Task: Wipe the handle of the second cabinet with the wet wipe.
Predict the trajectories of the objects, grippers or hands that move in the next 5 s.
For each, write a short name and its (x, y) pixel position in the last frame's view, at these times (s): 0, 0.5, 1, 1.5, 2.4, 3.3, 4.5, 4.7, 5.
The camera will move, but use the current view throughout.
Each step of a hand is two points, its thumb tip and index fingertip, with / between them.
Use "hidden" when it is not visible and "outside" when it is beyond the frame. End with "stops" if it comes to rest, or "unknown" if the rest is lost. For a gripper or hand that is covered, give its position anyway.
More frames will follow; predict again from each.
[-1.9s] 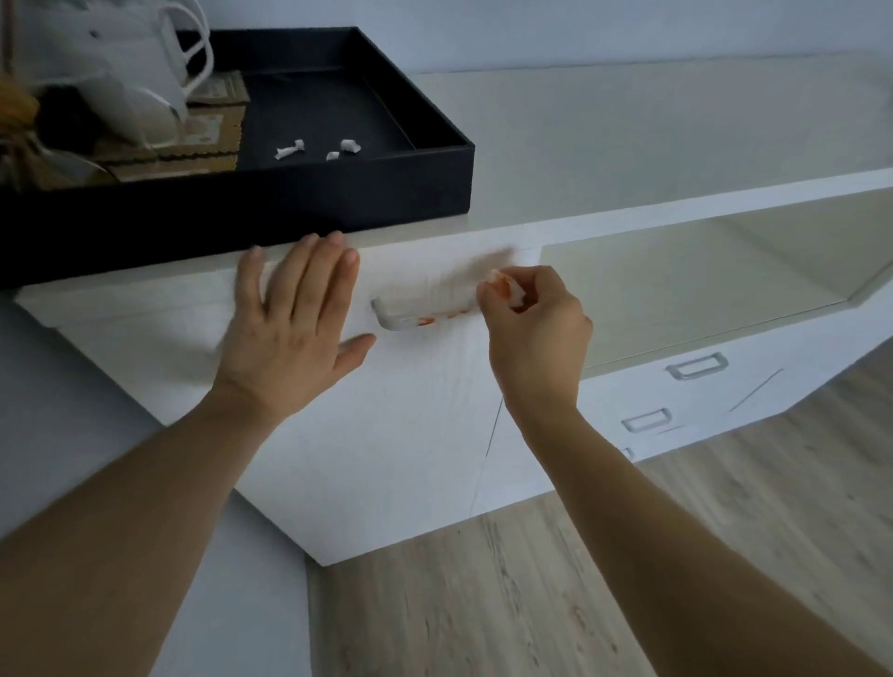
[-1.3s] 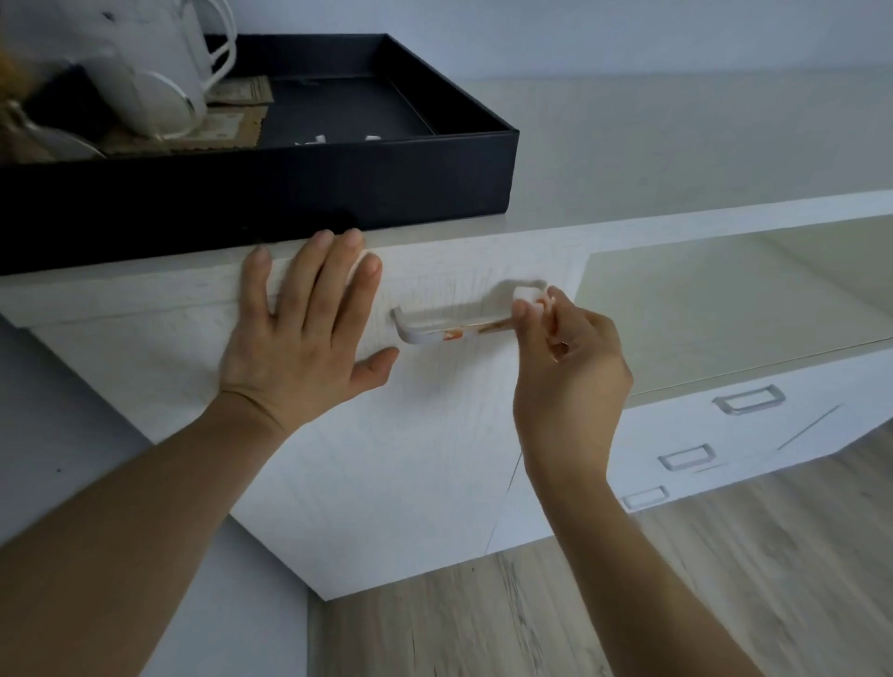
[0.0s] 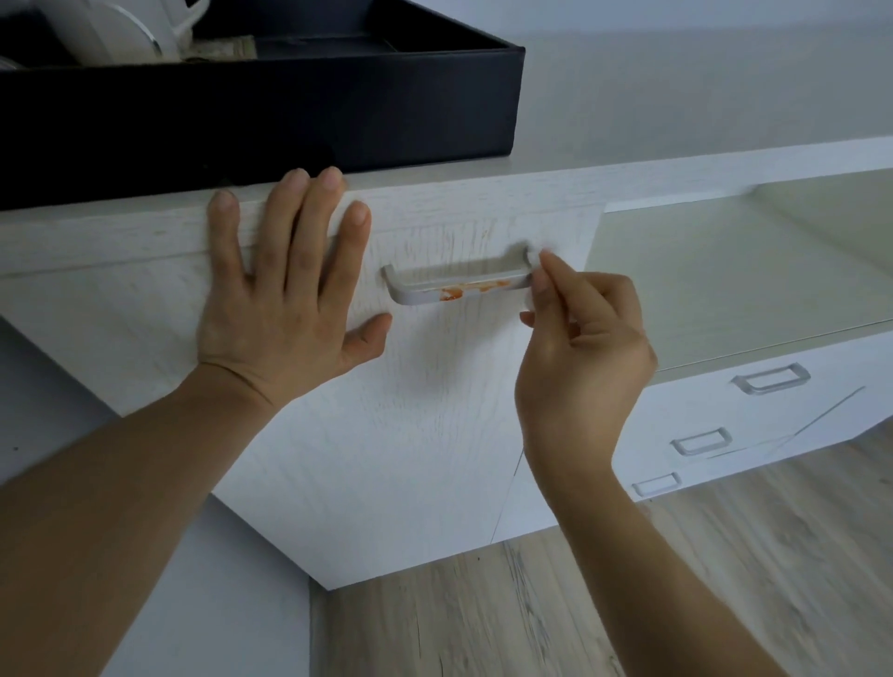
white wet wipe with orange stains: (533, 289) (535, 285) (534, 275) (512, 273) (524, 274) (459, 285) (470, 283) (438, 288) (399, 294)
left hand: (382, 290)/(341, 185) (386, 298)/(347, 198) (394, 307)/(349, 202) (393, 306)/(350, 206) (396, 309)/(356, 207) (397, 311)/(356, 207) (379, 306)/(358, 214) (340, 310)/(343, 230) (346, 314)/(343, 232)
right hand: (547, 268)/(543, 247) (543, 285)/(551, 257) (542, 281)/(544, 252) (529, 284)/(533, 254) (531, 288)/(538, 259) (468, 299)/(475, 274) (475, 294)/(479, 273) (442, 301)/(448, 282) (413, 306)/(414, 294)

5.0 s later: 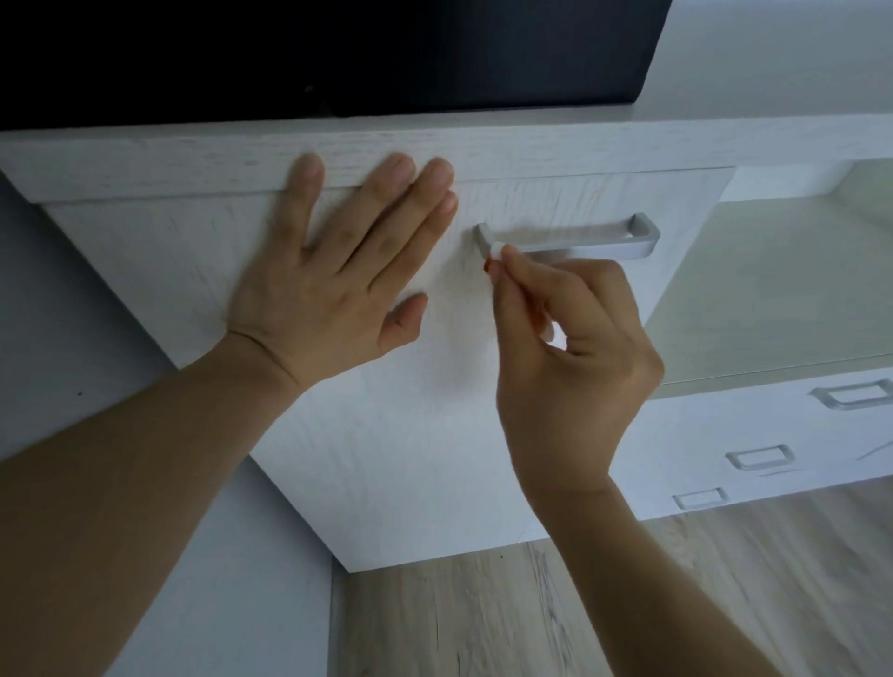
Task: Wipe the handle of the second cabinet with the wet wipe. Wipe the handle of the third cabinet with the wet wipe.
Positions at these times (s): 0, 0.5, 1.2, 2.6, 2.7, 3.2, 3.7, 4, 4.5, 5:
white wet wipe with orange stains: (495, 255) (479, 310) (601, 288) hidden hidden hidden hidden hidden hidden hidden
right hand: (510, 270)/(513, 255) (491, 283)/(499, 269) (615, 245)/(620, 255) unknown

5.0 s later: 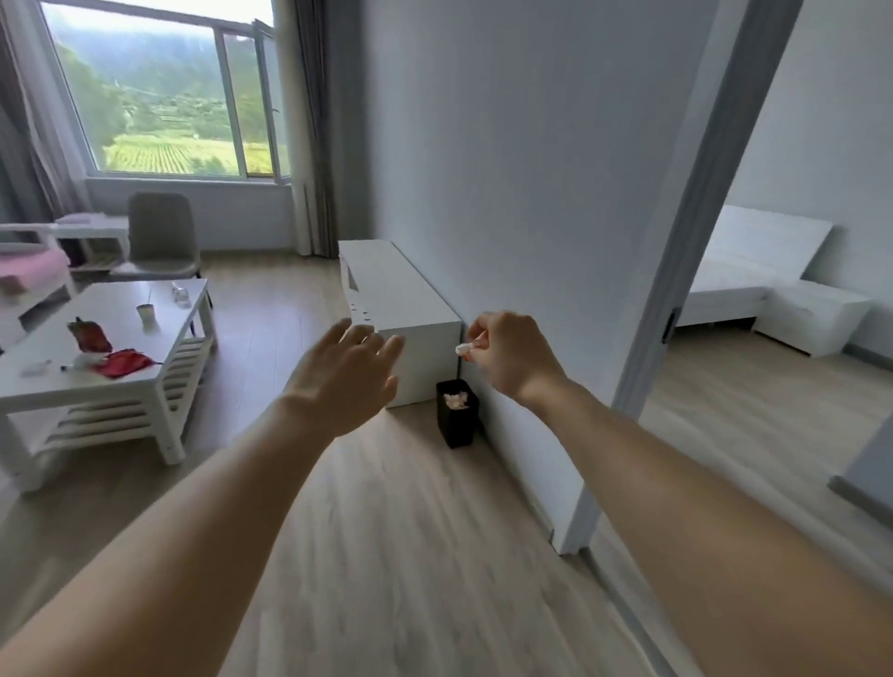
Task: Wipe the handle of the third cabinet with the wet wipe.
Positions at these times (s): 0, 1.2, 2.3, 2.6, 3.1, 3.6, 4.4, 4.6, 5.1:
white wet wipe with orange stains: (465, 348) (292, 209) (341, 223) (354, 247) (353, 266) (361, 307) (363, 319) stops
left hand: (402, 369)/(402, 326) (269, 220)/(275, 206) (322, 231)/(329, 225) (336, 253)/(343, 247) (342, 272)/(350, 267) (360, 311)/(368, 302) (366, 314)/(368, 300) stops
right hand: (460, 343)/(470, 339) (290, 205)/(296, 205) (341, 222)/(342, 224) (354, 245)/(355, 247) (353, 265)/(353, 266) (361, 305)/(362, 307) (366, 317)/(362, 314) stops

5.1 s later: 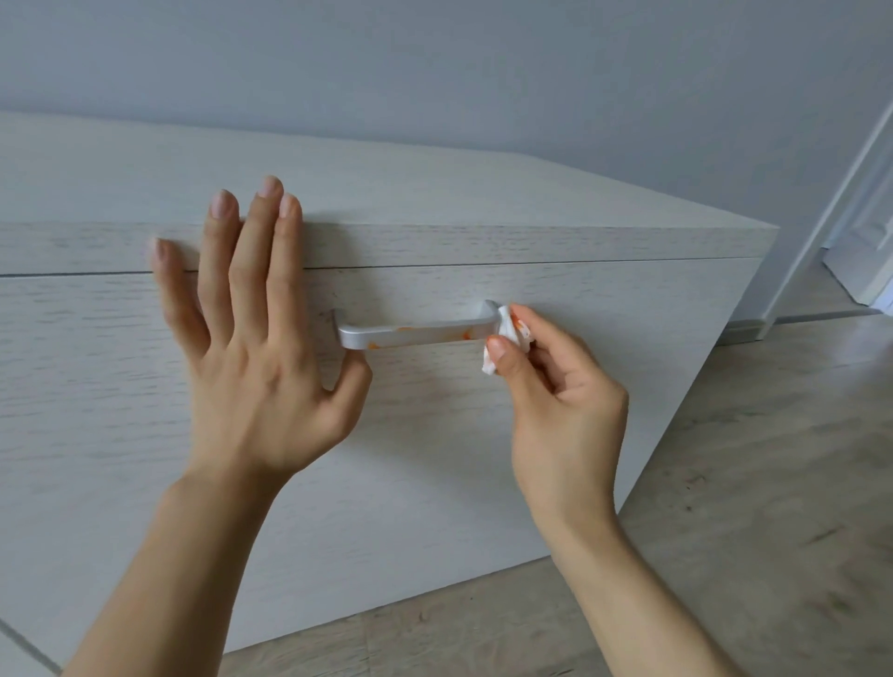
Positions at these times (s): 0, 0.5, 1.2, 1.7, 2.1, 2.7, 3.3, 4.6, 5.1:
white wet wipe with orange stains: (505, 336) (503, 336) (498, 332) (476, 338) (488, 336) (489, 337) (496, 323) (456, 341) (434, 351)
left hand: (349, 327)/(269, 192) (357, 323)/(276, 195) (352, 341)/(293, 215) (360, 344)/(292, 220) (352, 349)/(288, 254) stops
right hand: (492, 342)/(509, 306) (511, 337)/(516, 302) (501, 333)/(511, 307) (478, 341)/(485, 318) (496, 340)/(507, 311) (495, 337)/(499, 308) (495, 332)/(484, 300) (451, 345)/(454, 327) (431, 353)/(438, 331)

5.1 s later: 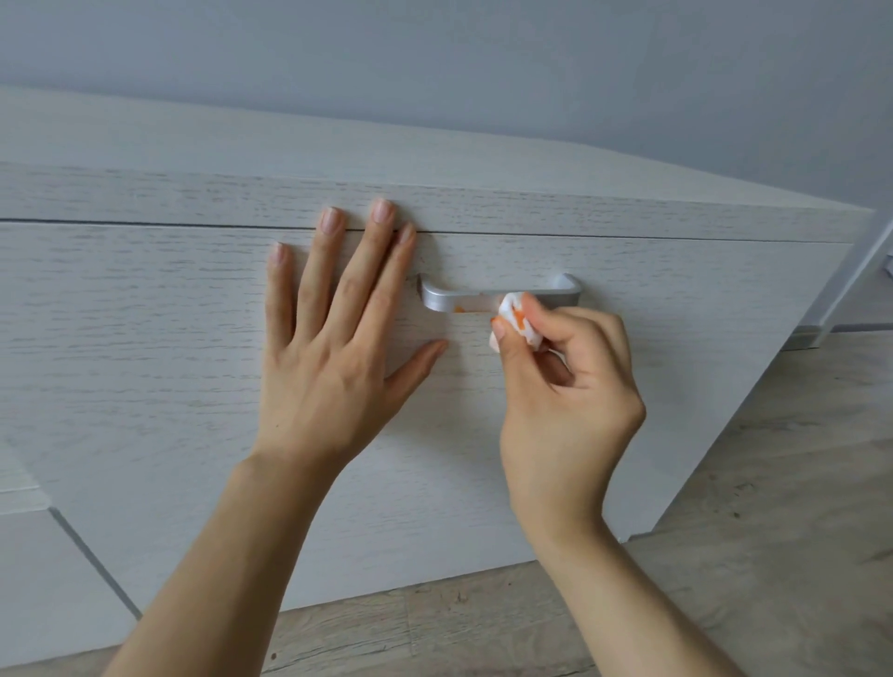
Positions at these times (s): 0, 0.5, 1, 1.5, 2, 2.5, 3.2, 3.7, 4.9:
white wet wipe with orange stains: (515, 320) (495, 299) (494, 315) (460, 321) (459, 319) (453, 312) (459, 313) (591, 296) outside
left hand: (429, 314)/(384, 216) (405, 313)/(337, 215) (404, 312)/(339, 212) (405, 310)/(337, 213) (397, 311)/(342, 220) (362, 306)/(301, 221) (363, 307)/(301, 221) (361, 317)/(301, 224) outside
right hand: (511, 321)/(520, 299) (503, 295)/(497, 271) (490, 317)/(496, 293) (453, 321)/(460, 307) (462, 316)/(463, 293) (453, 310)/(460, 280) (459, 309)/(469, 305) (591, 295)/(589, 277) outside

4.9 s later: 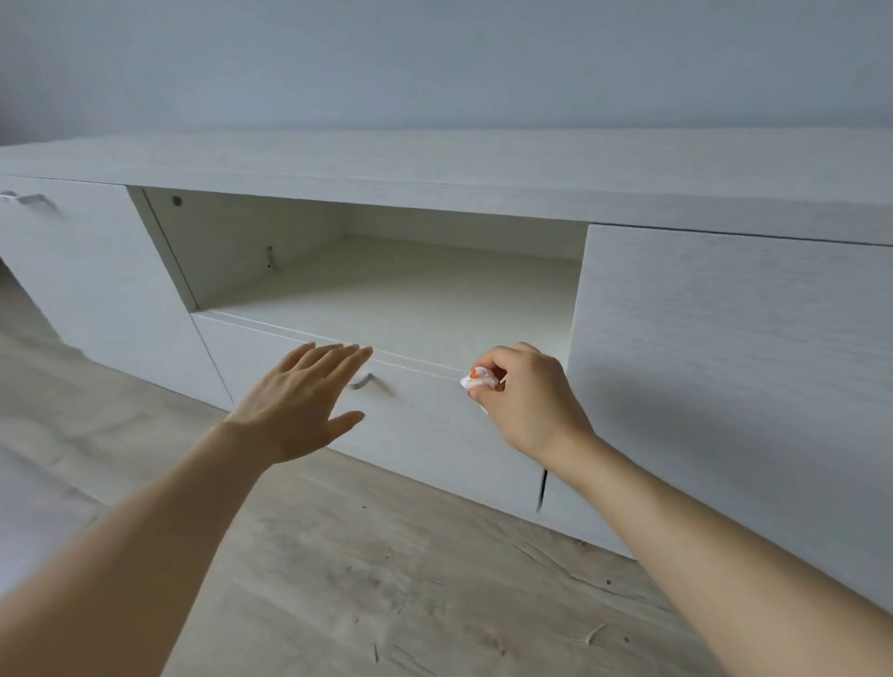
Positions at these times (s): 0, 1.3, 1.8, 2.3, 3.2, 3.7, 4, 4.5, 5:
white wet wipe with orange stains: (480, 380) (360, 387) (371, 397) (364, 384) (332, 388) stops
left hand: (361, 416)/(366, 346) (338, 382)/(310, 335) stops
right hand: (475, 376)/(470, 376) (358, 385)/(361, 374) (374, 394)/(371, 383) (367, 379)/(367, 375) (335, 387)/(327, 382) (340, 395)/(337, 384) (339, 395)/(334, 382) (341, 392)/(341, 376) (335, 388)/(340, 369)

